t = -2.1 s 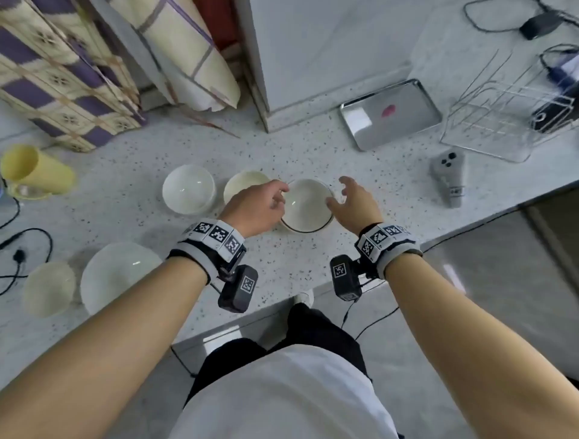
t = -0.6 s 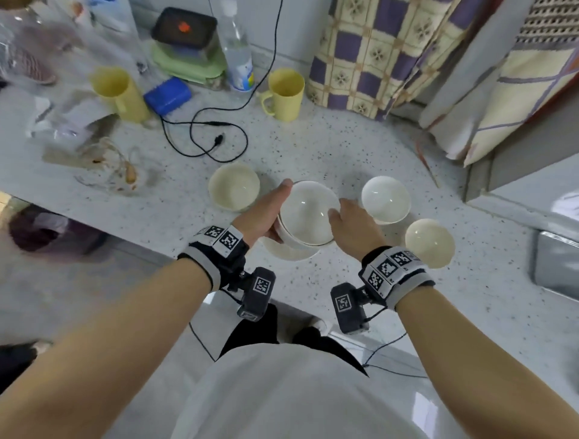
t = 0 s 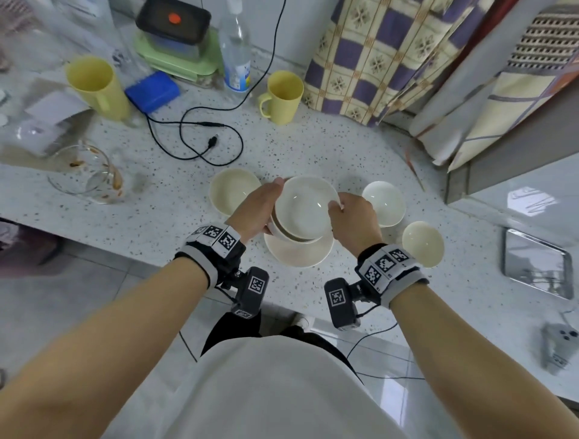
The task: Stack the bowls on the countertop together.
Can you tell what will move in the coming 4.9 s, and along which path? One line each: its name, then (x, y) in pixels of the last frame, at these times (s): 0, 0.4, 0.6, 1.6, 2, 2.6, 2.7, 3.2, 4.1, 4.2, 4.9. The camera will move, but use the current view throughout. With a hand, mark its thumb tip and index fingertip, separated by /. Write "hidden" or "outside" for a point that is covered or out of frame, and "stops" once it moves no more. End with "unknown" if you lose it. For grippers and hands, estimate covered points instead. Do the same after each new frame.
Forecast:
dark-rimmed white bowl: (299, 220) (300, 216) (305, 223) (295, 237) stops
small white bowl: (307, 207) (336, 191) (341, 193) (304, 231) (292, 228) stops
small white bowl: (384, 203) (384, 203) (384, 203) (384, 203) (384, 203) (384, 203) (384, 203) (377, 203) (376, 216) (376, 216) (346, 200)
cream bowl: (422, 243) (422, 243) (422, 243) (422, 243) (422, 243) (422, 243) (422, 243) (412, 243) (375, 213) (375, 212) (347, 193)
left hand: (280, 177)/(293, 181) (277, 203)/(284, 191) (275, 216)/(282, 205) (268, 213)/(266, 206) (271, 206)/(265, 210) (324, 201)/(320, 188) (349, 198)/(344, 187) (362, 204)/(350, 190) (364, 205)/(358, 206) (364, 204)/(358, 206) (321, 179)/(311, 185)
right hand: (335, 201)/(334, 214) (347, 209)/(340, 214) (354, 211)/(349, 215) (324, 222)/(320, 211) (314, 223)/(320, 214) (356, 213)/(359, 214) (386, 221)/(387, 221) (439, 250)/(438, 249) (405, 214)/(402, 206) (404, 212)/(401, 206) (377, 202)/(373, 198)

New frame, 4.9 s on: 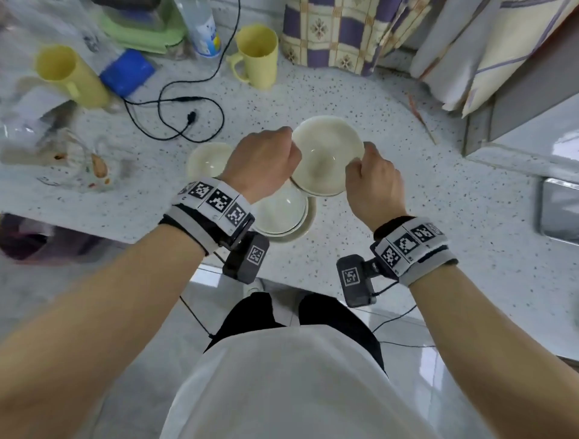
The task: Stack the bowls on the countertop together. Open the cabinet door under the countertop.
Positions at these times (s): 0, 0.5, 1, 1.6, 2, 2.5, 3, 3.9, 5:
small white bowl: (326, 162) (281, 202) stops
cream bowl: (327, 154) (282, 193) stops
cream bowl: (210, 163) (210, 163) (210, 163) (213, 161) (282, 180) (288, 193) (285, 193) (284, 183) (284, 183)
left hand: (290, 140)/(280, 149) (250, 188)/(246, 189) (236, 169)/(238, 164) (231, 183)/(210, 138) (293, 219)/(296, 150) (298, 229)/(302, 171) (293, 229)/(284, 163) (173, 296)/(182, 257) (184, 291)/(181, 254)
right hand: (359, 160)/(358, 157) (304, 196)/(309, 181) (300, 188)/(310, 187) (316, 191)/(303, 205) (323, 179)/(301, 189) (321, 188)/(298, 195) (317, 211)/(307, 214) (245, 305)/(235, 295) (215, 345)/(217, 368)

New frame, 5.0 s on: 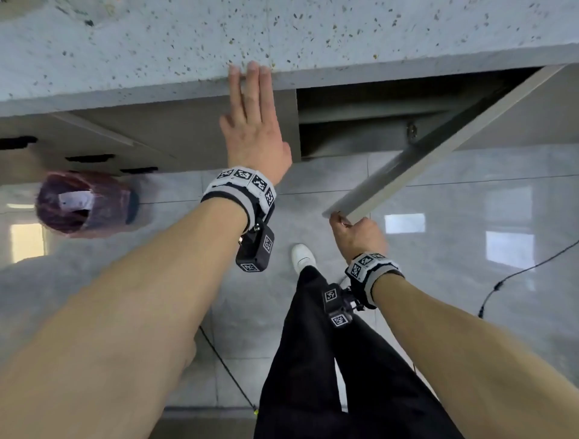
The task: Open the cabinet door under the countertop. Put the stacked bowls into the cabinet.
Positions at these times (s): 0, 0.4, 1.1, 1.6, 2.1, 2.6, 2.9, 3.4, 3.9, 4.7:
large white bowl: outside outside outside outside outside (446, 16) (479, 159) (397, 185) (379, 113) (380, 94)
dark-rimmed white bowl: outside outside outside outside outside outside (412, 46) (390, 85) (379, 107) (379, 87)
small white bowl: outside outside outside outside outside outside (415, 33) (392, 77) (380, 100) (380, 83)
small white bowl: outside outside outside outside outside outside (419, 18) (394, 68) (382, 93) (381, 78)
cream bowl: outside outside outside outside outside outside outside (400, 53) (385, 84) (383, 72)
cream bowl: outside outside outside outside outside outside (517, 57) (404, 146) (390, 62) (385, 65)
grey-brown cabinet door: (443, 143) (484, 183) (511, 198) (561, 165) stops
left hand: (276, 143)/(258, 76) (287, 145)/(261, 70) (292, 144)/(266, 71) (349, 15)/outside outside outside (490, 154)/(440, 47) (400, 185)/(376, 134) (385, 111)/(366, 83) (377, 122)/(349, 94)
right hand: (333, 211)/(346, 237) (413, 265)/(439, 247) (532, 260)/(552, 226) (578, 26)/(571, 3) outside outside (519, 76)/(522, 58) (417, 148)/(413, 140) (419, 84)/(411, 78) (425, 104)/(421, 98)

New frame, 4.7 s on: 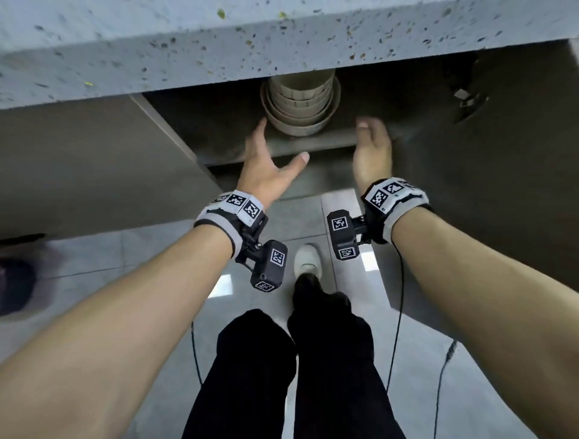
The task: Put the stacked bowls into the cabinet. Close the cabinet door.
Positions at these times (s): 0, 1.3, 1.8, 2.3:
grey-brown cabinet door: (493, 195) (415, 238) (338, 168) (384, 141)
left hand: (304, 154)/(264, 120) (153, 154)/(138, 3) (154, 165)/(136, 8) (113, 132)/(138, 10)
right hand: (364, 126)/(359, 120) (527, 240)/(526, 261) (384, 87)/(406, 105) (355, 74)/(396, 49)

